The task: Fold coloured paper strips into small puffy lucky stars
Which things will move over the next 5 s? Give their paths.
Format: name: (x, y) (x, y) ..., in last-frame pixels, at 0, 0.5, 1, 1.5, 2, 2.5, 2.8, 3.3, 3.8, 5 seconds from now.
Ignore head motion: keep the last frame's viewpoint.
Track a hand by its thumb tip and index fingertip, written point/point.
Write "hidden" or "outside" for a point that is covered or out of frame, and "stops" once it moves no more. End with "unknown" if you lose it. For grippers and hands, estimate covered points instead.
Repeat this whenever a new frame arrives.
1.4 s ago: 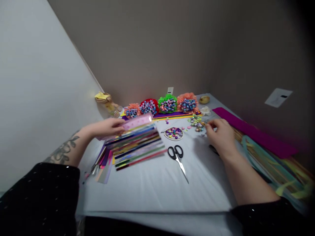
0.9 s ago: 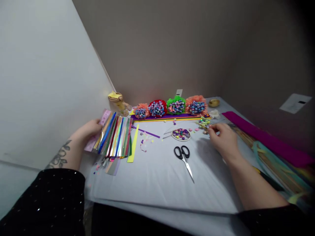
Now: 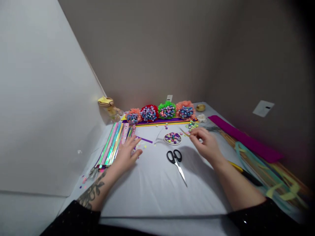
gold holographic paper strip: (186, 134) (160, 143) (163, 148) (158, 145) (151, 144) (152, 144) (126, 138) (117, 141) (150, 144) (171, 133)
left hand: (140, 150)/(141, 140) (155, 144)/(160, 151) (156, 157)/(155, 166) (148, 148)/(148, 155) (138, 142)/(137, 147) (137, 149)/(137, 155) (113, 143)/(116, 148) (110, 143)/(113, 151) (139, 148)/(140, 153) (115, 144)/(114, 149)
right hand: (191, 136)/(190, 138) (178, 130)/(181, 134) (172, 136)/(176, 140) (170, 138)/(173, 137) (170, 150)/(165, 147) (174, 138)/(171, 138) (170, 126)/(173, 124) (140, 124)/(141, 123) (166, 141)/(162, 139) (189, 128)/(187, 130)

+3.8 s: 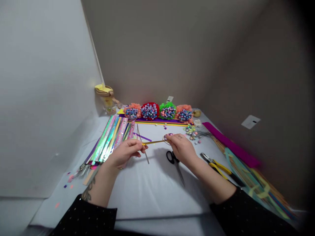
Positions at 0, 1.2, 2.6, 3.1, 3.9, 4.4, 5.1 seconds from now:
gold holographic paper strip: (154, 142) (172, 133) (168, 153) (162, 149) (166, 145) (162, 146) (165, 148)
left hand: (144, 146)/(144, 151) (123, 139)/(120, 145) (171, 157)/(172, 165) (163, 151)/(167, 157) (160, 149)/(164, 145) (160, 148)/(160, 146) (166, 152)/(165, 153)
right hand: (170, 141)/(164, 139) (191, 131)/(188, 133) (175, 146)/(169, 146) (175, 143)/(172, 143) (168, 147)/(168, 148) (165, 148)/(168, 149) (165, 148)/(169, 150)

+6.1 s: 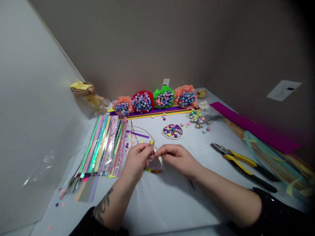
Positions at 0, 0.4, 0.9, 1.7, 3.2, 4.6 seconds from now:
gold holographic paper strip: (155, 153) (150, 151) (157, 151) (160, 149) (159, 144) (164, 144)
left hand: (154, 148)/(153, 155) (141, 140)/(140, 145) (153, 148)/(155, 155) (161, 154)/(162, 162) (155, 151)/(158, 153) (157, 152)/(160, 154)
right hand: (161, 157)/(156, 159) (162, 170)/(156, 172) (156, 162)/(163, 163) (163, 151)/(160, 148) (160, 155)/(163, 156) (162, 150)/(168, 153)

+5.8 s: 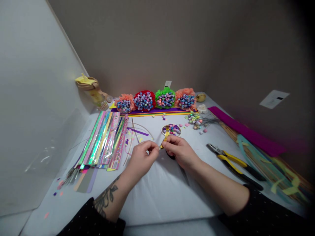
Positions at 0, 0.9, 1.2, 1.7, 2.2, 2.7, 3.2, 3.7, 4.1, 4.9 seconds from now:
gold holographic paper strip: (164, 140) (161, 138) (161, 138) (161, 139) (163, 141) (164, 140) (166, 140) (162, 142) (161, 138) (156, 142)
right hand: (162, 143)/(168, 148) (161, 145)/(163, 147) (160, 144)/(164, 147) (161, 144)/(165, 148) (161, 146)/(162, 147) (160, 149)/(163, 149) (160, 149)/(163, 151) (161, 148)/(164, 150) (161, 146)/(164, 150) (156, 156)/(160, 158)

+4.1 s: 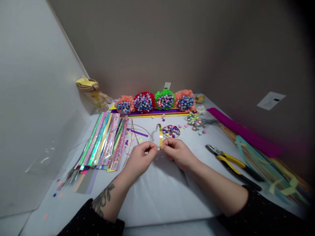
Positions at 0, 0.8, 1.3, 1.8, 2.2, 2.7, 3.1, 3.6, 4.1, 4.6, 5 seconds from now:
gold holographic paper strip: (160, 139) (155, 143) (162, 139) (161, 139) (162, 141) (162, 142) (163, 142) (163, 142) (163, 142) (162, 142) (160, 141)
right hand: (160, 147)/(163, 151) (155, 157)/(159, 159) (160, 147)/(165, 150) (159, 148)/(164, 151) (161, 145)/(166, 150) (160, 147)/(165, 151) (162, 147)/(168, 151) (163, 148)/(166, 151) (163, 148)/(167, 152) (162, 150)/(165, 152) (164, 147)/(164, 150)

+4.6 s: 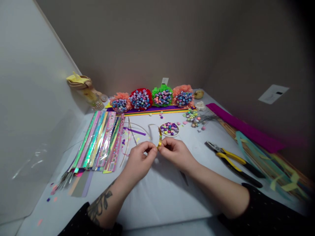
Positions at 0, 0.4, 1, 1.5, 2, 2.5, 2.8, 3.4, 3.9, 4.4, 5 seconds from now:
gold holographic paper strip: (160, 141) (157, 140) (156, 145) (160, 150) (160, 149) (160, 149) (160, 150) (158, 150) (160, 143) (154, 147) (156, 169)
left hand: (156, 149)/(156, 153) (154, 148)/(154, 152) (156, 152)/(159, 154) (155, 151)/(158, 151) (156, 150)/(158, 150) (155, 150)/(158, 151) (156, 151)/(158, 151) (156, 151)/(157, 150) (149, 145)/(145, 148) (90, 131)/(96, 129) (154, 155)/(158, 156)
right hand: (160, 149)/(163, 151) (162, 147)/(162, 150) (166, 151)/(161, 152) (165, 150)/(163, 153) (164, 150)/(165, 153) (164, 151)/(162, 151) (165, 150)/(164, 153) (162, 149)/(160, 152) (168, 143)/(165, 147) (175, 145)/(169, 148) (164, 152)/(162, 156)

